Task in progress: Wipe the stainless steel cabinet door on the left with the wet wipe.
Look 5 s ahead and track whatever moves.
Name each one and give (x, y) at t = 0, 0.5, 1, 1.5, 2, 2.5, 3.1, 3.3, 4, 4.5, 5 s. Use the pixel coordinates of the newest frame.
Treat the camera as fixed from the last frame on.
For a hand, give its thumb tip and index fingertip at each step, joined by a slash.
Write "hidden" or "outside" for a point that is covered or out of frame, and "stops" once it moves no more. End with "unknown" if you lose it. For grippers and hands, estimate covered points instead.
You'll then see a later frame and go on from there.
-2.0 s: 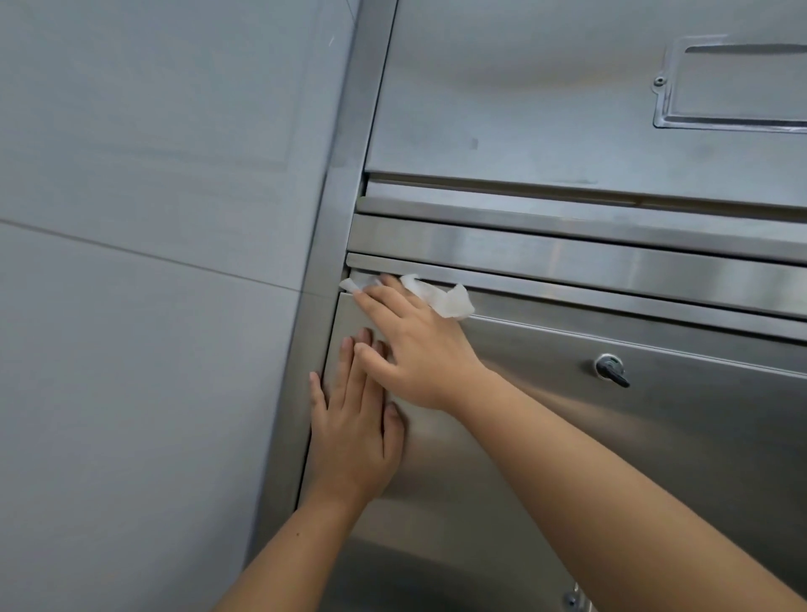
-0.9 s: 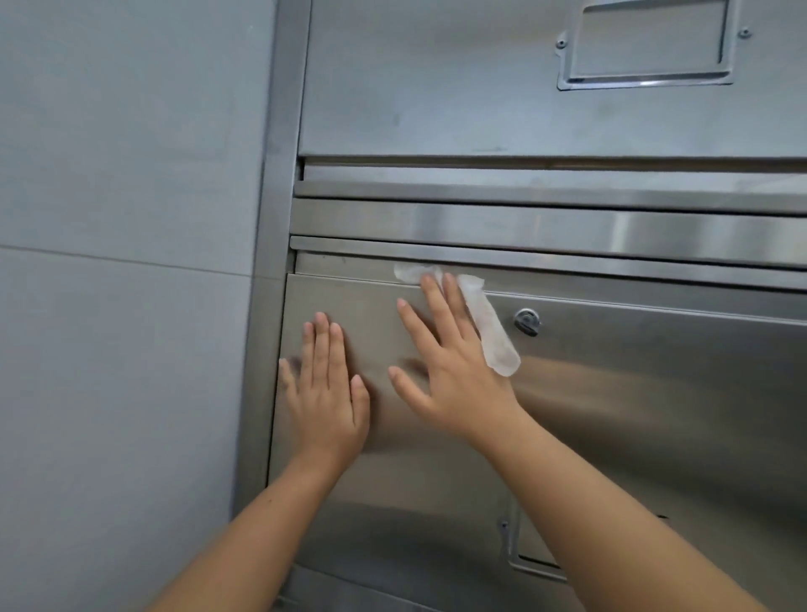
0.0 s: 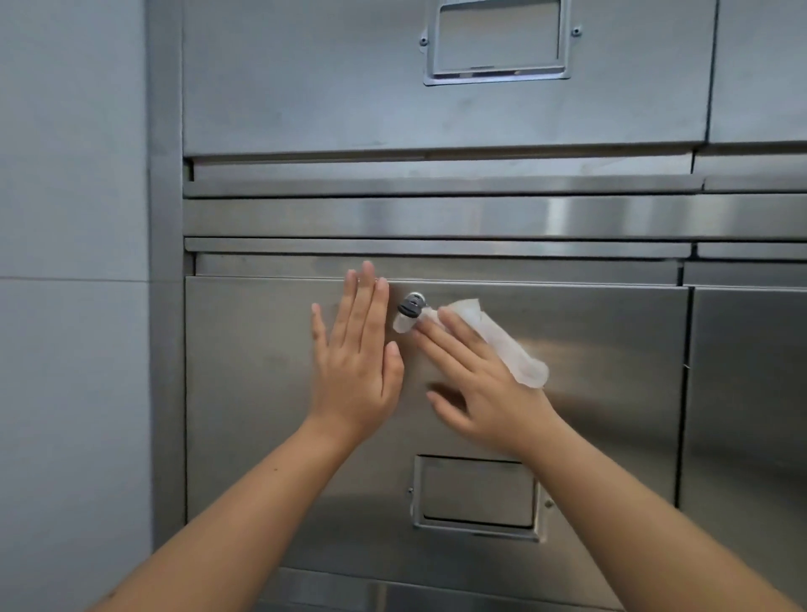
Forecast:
white wet wipe: (485, 331) (570, 292) (585, 284) (593, 294) (584, 292) (588, 290) (649, 288) (652, 292) (637, 294) (623, 426) (638, 534)
left hand: (389, 336)/(378, 276) (493, 307)/(481, 254) (497, 314)/(482, 258) (493, 316)/(480, 261) (493, 315)/(478, 260) (493, 316)/(481, 259) (510, 322)/(487, 268) (545, 329)/(530, 269) (579, 399)/(568, 339) (571, 516)/(568, 456) (571, 554)/(570, 495)
right hand: (425, 392)/(415, 328) (514, 336)/(489, 287) (510, 328)/(506, 270) (510, 337)/(522, 275) (507, 339)/(511, 278) (509, 337)/(510, 275) (604, 346)/(594, 287) (593, 345)/(601, 282) (592, 358)/(608, 287) (601, 502)/(609, 435) (620, 607)/(630, 536)

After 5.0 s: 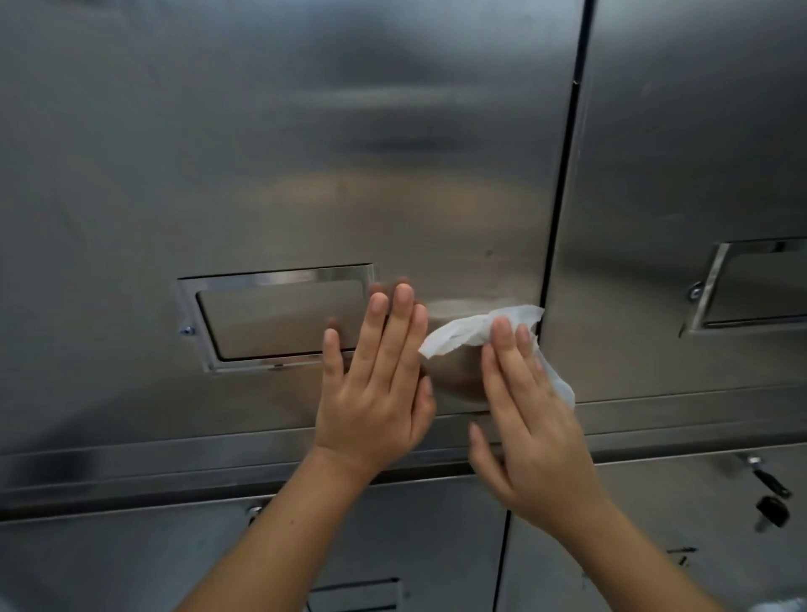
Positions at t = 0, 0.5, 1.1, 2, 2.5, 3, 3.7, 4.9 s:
white wet wipe: (502, 331) (481, 463) (486, 458) (580, 430) (569, 449) (575, 455) (570, 446) (661, 440)
left hand: (423, 366)/(415, 298) (420, 461)/(422, 411) (420, 482)/(415, 429) (517, 470)/(512, 416) (515, 465)/(516, 414) (514, 465)/(517, 413) (509, 464)/(508, 410) (526, 471)/(522, 418)
right hand: (476, 408)/(491, 335) (461, 525)/(457, 457) (451, 498)/(459, 447) (546, 471)/(580, 425) (537, 489)/(564, 439) (539, 480)/(569, 422) (533, 476)/(572, 435) (626, 465)/(668, 425)

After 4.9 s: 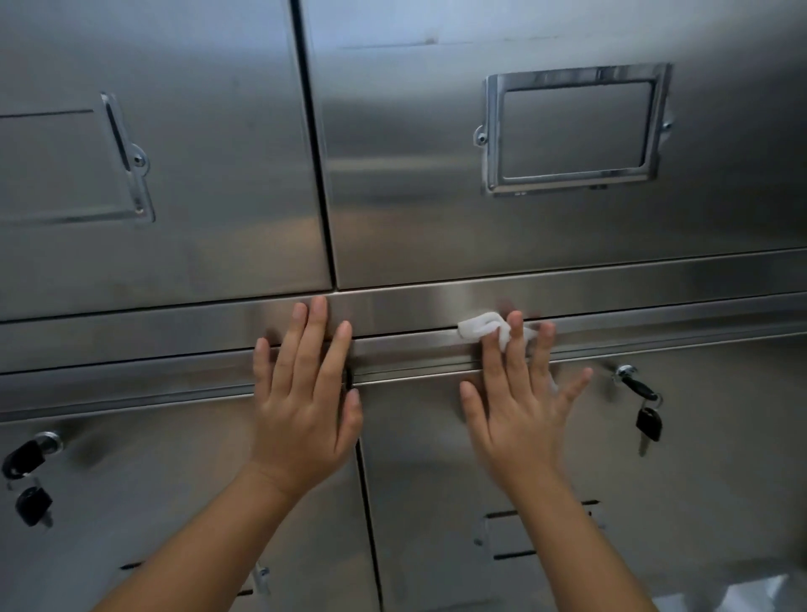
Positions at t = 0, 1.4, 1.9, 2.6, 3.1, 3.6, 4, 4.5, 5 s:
white wet wipe: (499, 336) (685, 307) (671, 337) (676, 322) (704, 315) (716, 310) outside outside (779, 304)
left hand: (350, 377)/(339, 312) (602, 337)/(627, 274) (605, 337)/(619, 277) (604, 339)/(624, 276) (602, 341)/(624, 277) (599, 339)/(621, 276) (601, 340)/(623, 277) (602, 342)/(629, 277) (600, 340)/(622, 276)
right hand: (471, 372)/(500, 315) (663, 326)/(704, 276) (661, 356)/(693, 299) (653, 336)/(710, 282) (672, 327)/(741, 278) (693, 324)/(752, 274) (795, 309)/outside (798, 314)/outside (749, 316)/outside

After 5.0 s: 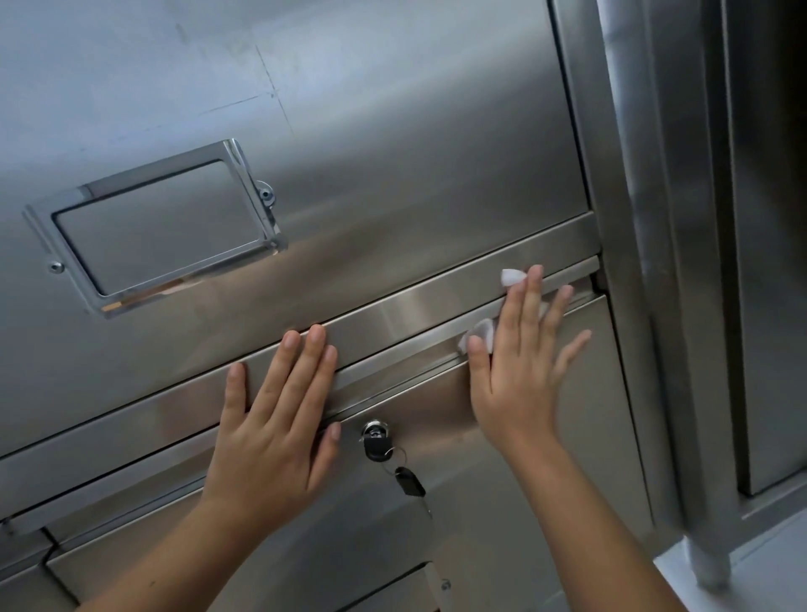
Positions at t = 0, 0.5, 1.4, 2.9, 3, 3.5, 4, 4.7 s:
white wet wipe: (499, 310) (496, 314) (546, 311) (353, 402) (328, 413) (164, 490) (115, 513) (127, 512)
left hand: (331, 407)/(323, 338) (332, 408)/(326, 338) (335, 408)/(328, 338) (258, 472)/(247, 404) (229, 491)/(212, 421) (104, 579)/(59, 520) outside/(39, 544) outside/(35, 549)
right hand: (476, 332)/(520, 280) (493, 334)/(511, 279) (515, 360)/(522, 317) (320, 455)/(341, 410) (290, 474)/(317, 422) (146, 561)/(154, 492) (88, 580)/(104, 511) (123, 574)/(101, 515)

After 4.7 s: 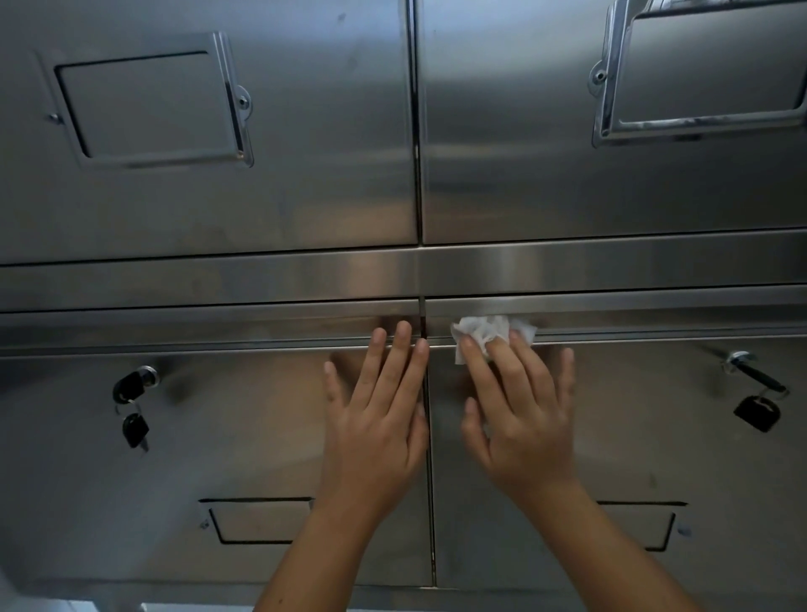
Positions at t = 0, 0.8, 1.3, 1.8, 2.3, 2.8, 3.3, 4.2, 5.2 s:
white wet wipe: (492, 334) (487, 337) (489, 335) (428, 330) (375, 330) (343, 331) (297, 333) (117, 336) outside
left hand: (417, 397)/(414, 332) (416, 397)/(412, 332) (406, 395)/(397, 331) (353, 392)/(344, 329) (294, 382)/(274, 320) (225, 376)/(201, 316) (205, 375)/(181, 314) (18, 400)/outside outside
right hand: (471, 382)/(473, 327) (453, 393)/(474, 330) (454, 390)/(475, 328) (378, 388)/(405, 328) (336, 390)/(359, 329) (309, 392)/(329, 331) (274, 385)/(284, 333) (66, 403)/(117, 352) outside

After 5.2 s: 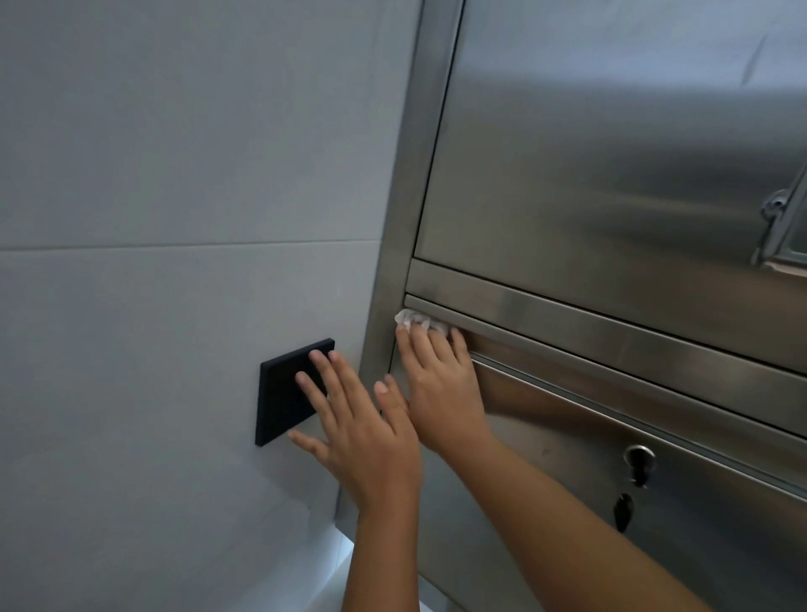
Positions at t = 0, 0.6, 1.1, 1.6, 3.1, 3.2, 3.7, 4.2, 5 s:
white wet wipe: (421, 322) (425, 326) (492, 352) (656, 417) outside outside outside outside outside
left hand: (379, 388)/(328, 354) (376, 389)/(327, 355) (424, 387)/(373, 350) (570, 405)/(503, 348) outside outside outside outside outside
right hand: (396, 367)/(415, 334) (394, 374)/(420, 335) (458, 408)/(485, 363) (613, 478)/(637, 426) outside outside outside outside outside

